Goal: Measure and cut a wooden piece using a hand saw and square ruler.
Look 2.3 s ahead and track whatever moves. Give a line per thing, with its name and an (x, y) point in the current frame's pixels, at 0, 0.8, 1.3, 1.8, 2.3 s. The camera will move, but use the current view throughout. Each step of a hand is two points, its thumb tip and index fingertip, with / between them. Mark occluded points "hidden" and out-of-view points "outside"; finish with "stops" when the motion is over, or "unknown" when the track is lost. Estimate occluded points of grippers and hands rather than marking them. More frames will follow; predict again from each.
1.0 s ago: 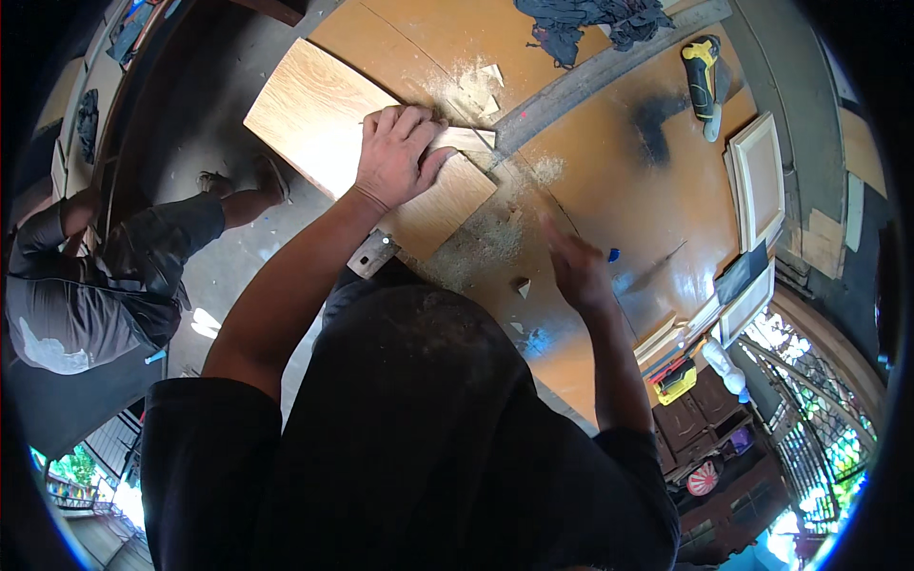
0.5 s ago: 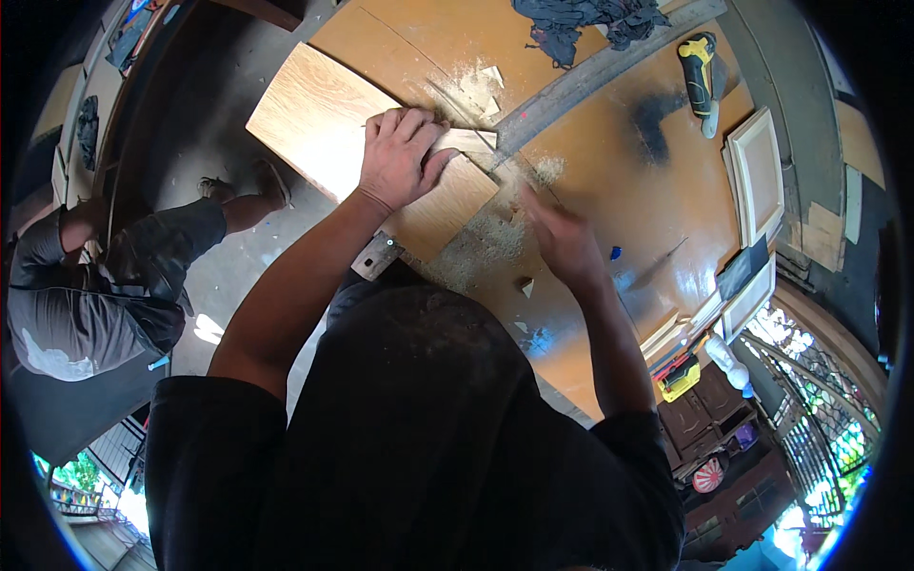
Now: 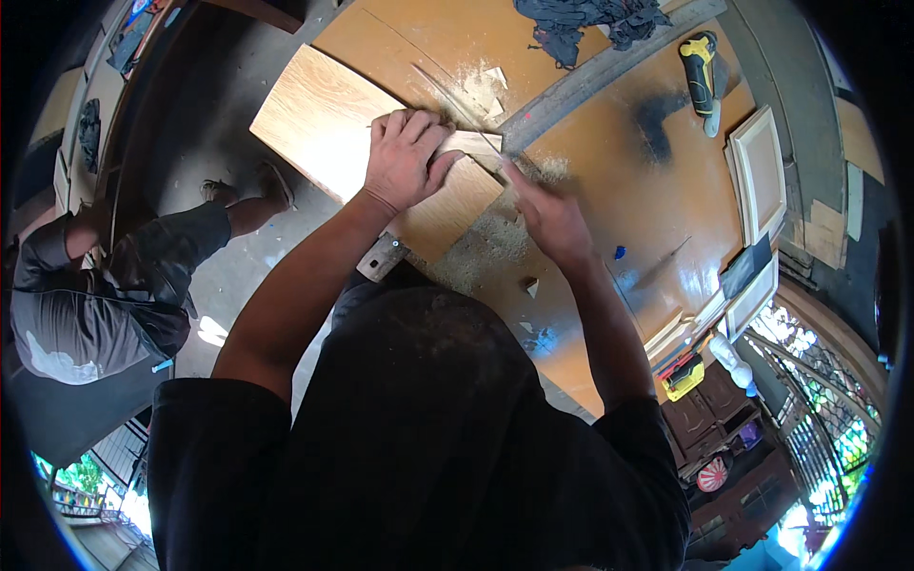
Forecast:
thin-bladed hand saw: (474, 126) (536, 187) stops
right hand: (528, 200)/(515, 169) (566, 259)/(558, 234) (575, 268)/(564, 241) (574, 258)/(566, 227) (577, 253)/(568, 226)

